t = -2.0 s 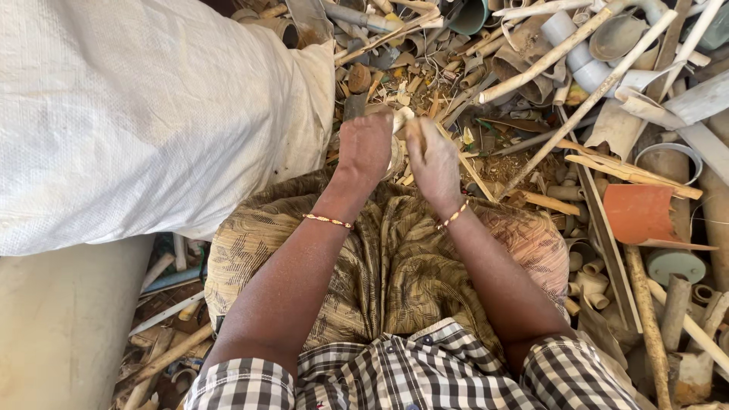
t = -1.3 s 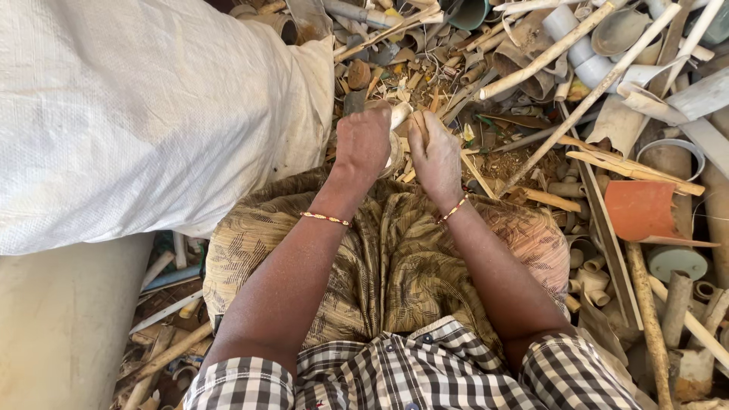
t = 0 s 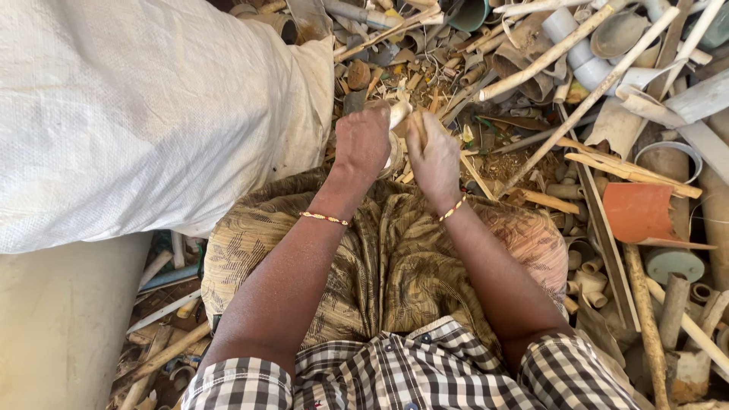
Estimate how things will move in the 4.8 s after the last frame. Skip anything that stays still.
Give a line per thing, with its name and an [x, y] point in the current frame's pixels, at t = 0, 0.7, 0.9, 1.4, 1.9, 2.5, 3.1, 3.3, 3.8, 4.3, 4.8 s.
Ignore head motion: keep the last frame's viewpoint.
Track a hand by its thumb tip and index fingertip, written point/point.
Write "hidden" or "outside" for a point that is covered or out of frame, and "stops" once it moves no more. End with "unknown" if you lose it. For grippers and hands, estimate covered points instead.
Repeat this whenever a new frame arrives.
short white plastic pipe piece: [396, 115] [413, 119] [412, 132] [409, 125] [397, 122] [391, 111] [399, 120] [399, 116] [396, 113] [395, 116] [397, 119]
wooden-handled knife: [416, 118] [438, 120] [438, 123] [446, 110] [413, 128] [403, 121] [410, 118] [401, 129] [403, 121] [409, 125] [409, 129]
left hand: [374, 126]/[377, 118] [399, 159]/[398, 126] [401, 146]/[399, 88] [406, 141]/[395, 123] [400, 145]/[386, 133] [398, 130]/[386, 127] [396, 140]/[384, 123] [395, 141]/[388, 130] [393, 134]/[384, 120] [390, 139]/[381, 126] [391, 140]/[382, 128]
right hand: [408, 130]/[406, 133] [417, 124]/[420, 125] [414, 144]/[424, 132] [425, 128]/[425, 117] [414, 135]/[416, 143] [408, 119]/[410, 128] [411, 125]/[413, 134] [406, 125]/[407, 129] [407, 124]/[407, 134] [413, 118]/[410, 131] [413, 121]/[411, 130]

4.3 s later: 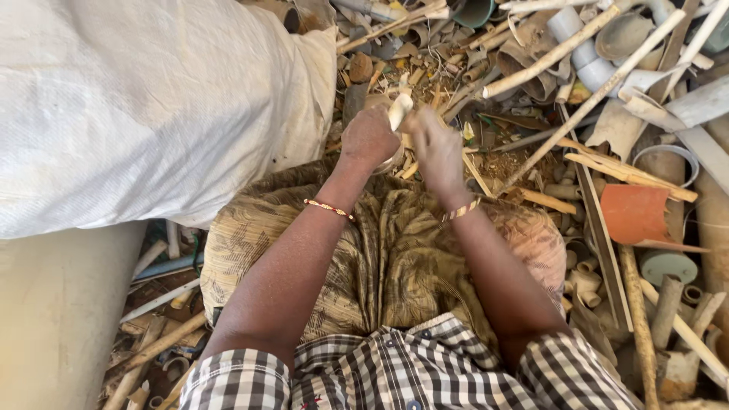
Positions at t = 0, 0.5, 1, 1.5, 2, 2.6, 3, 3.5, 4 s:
short white plastic pipe piece: [399, 112] [401, 115] [403, 114] [397, 114] [407, 120] [405, 92] [354, 75] [368, 95] [397, 92]
wooden-handled knife: [412, 121] [413, 124] [405, 125] [402, 122] [438, 111] [453, 107] [425, 118] [418, 141] [444, 105]
left hand: [393, 134]/[384, 121] [394, 136]/[385, 123] [398, 138]/[388, 120] [402, 139]/[397, 132] [386, 123]/[390, 113] [404, 103]/[401, 85] [336, 59]/[350, 65] [358, 63]/[375, 75] [395, 97]/[394, 87]
right hand: [417, 113]/[413, 127] [417, 116]/[414, 126] [416, 117]/[412, 128] [408, 124]/[411, 131] [425, 122]/[424, 118] [435, 125]/[451, 106] [424, 133]/[433, 106] [424, 155]/[436, 132] [446, 118]/[444, 108]

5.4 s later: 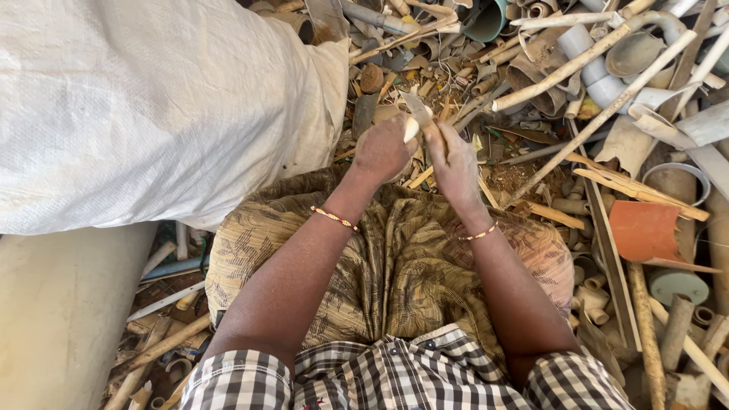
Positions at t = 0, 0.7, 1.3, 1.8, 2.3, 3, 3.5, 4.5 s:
left hand: [417, 140]/[401, 118] [414, 141]/[399, 123] [413, 138]/[406, 122] [413, 138]/[412, 123] [420, 138]/[404, 124] [412, 142]/[397, 128] [405, 141]/[393, 122] [391, 134]/[390, 125]

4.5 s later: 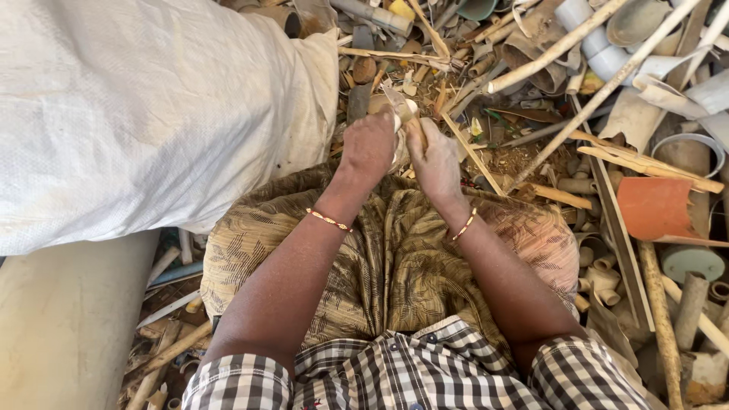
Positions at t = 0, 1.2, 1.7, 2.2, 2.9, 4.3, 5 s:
short white plastic pipe piece: [400, 116] [396, 116] [403, 96] [414, 98] [415, 137] [397, 109] [401, 118]
wooden-handled knife: [408, 117] [412, 114] [450, 100] [445, 113] [447, 116] [445, 107] [401, 134]
left hand: [382, 129]/[379, 120] [397, 136]/[380, 125] [405, 99]/[400, 108] [415, 104]/[419, 99] [419, 158]/[409, 144] [402, 134]/[387, 131] [392, 141]/[382, 137]
right hand: [419, 117]/[414, 127] [418, 114]/[415, 123] [450, 105]/[455, 105] [430, 121]/[429, 128] [431, 139]/[431, 122] [459, 95]/[453, 92] [413, 124]/[408, 128]

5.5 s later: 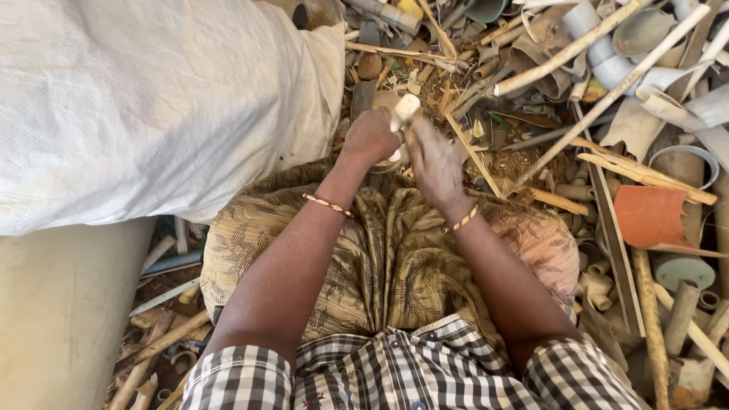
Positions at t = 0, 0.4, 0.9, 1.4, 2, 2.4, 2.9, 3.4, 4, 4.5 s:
short white plastic pipe piece: [403, 112] [402, 111] [408, 115] [409, 113] [409, 111] [420, 112] [410, 106] [406, 110] [406, 118] [402, 115]
wooden-handled knife: [408, 129] [416, 117] [426, 117] [420, 121] [456, 108] [452, 116] [437, 127] [439, 109] [414, 131] [410, 129]
left hand: [400, 134]/[386, 127] [399, 133]/[384, 124] [399, 131]/[389, 124] [407, 137]/[395, 125] [414, 132]/[408, 109] [400, 124]/[401, 96] [403, 103]/[404, 87] [401, 101]/[412, 106] [402, 141]/[395, 126] [401, 136]/[387, 112]
right hand: [417, 123]/[412, 125] [419, 124]/[416, 121] [422, 125]/[416, 127] [422, 125]/[416, 127] [449, 112]/[443, 112] [421, 125]/[434, 105] [416, 132]/[421, 113] [439, 116]/[433, 108] [419, 126]/[420, 139] [415, 127]/[413, 140]

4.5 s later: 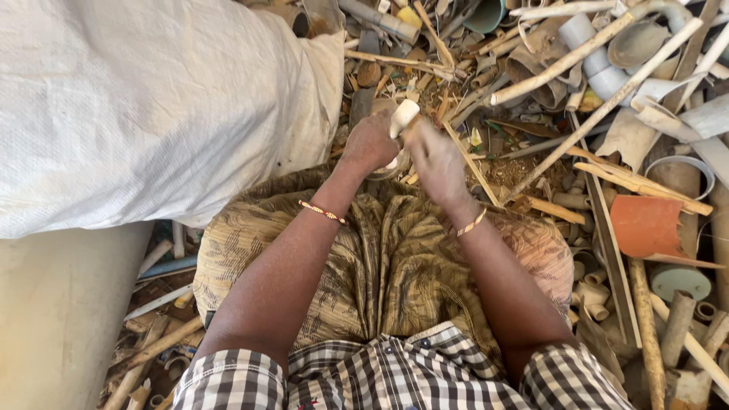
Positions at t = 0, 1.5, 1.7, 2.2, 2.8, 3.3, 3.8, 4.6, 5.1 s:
short white plastic pipe piece: [402, 117] [406, 114] [408, 119] [409, 119] [410, 112] [408, 113] [410, 111] [424, 117] [408, 109]
wooden-handled knife: [410, 131] [424, 118] [424, 123] [424, 123] [412, 125] [409, 125] [416, 127] [459, 103] [415, 128]
left hand: [401, 138]/[387, 114] [404, 143]/[394, 131] [402, 144]/[393, 127] [387, 135]/[386, 125] [385, 138]/[385, 119] [377, 138]/[385, 107] [387, 134]/[386, 122] [429, 133]/[416, 122] [405, 135]/[394, 108]
right hand: [415, 129]/[413, 142] [423, 124]/[425, 136] [423, 121]/[422, 133] [425, 119]/[425, 137] [416, 125]/[414, 139] [418, 124]/[413, 134] [424, 120]/[419, 134] [439, 125]/[437, 103] [423, 132]/[421, 140]

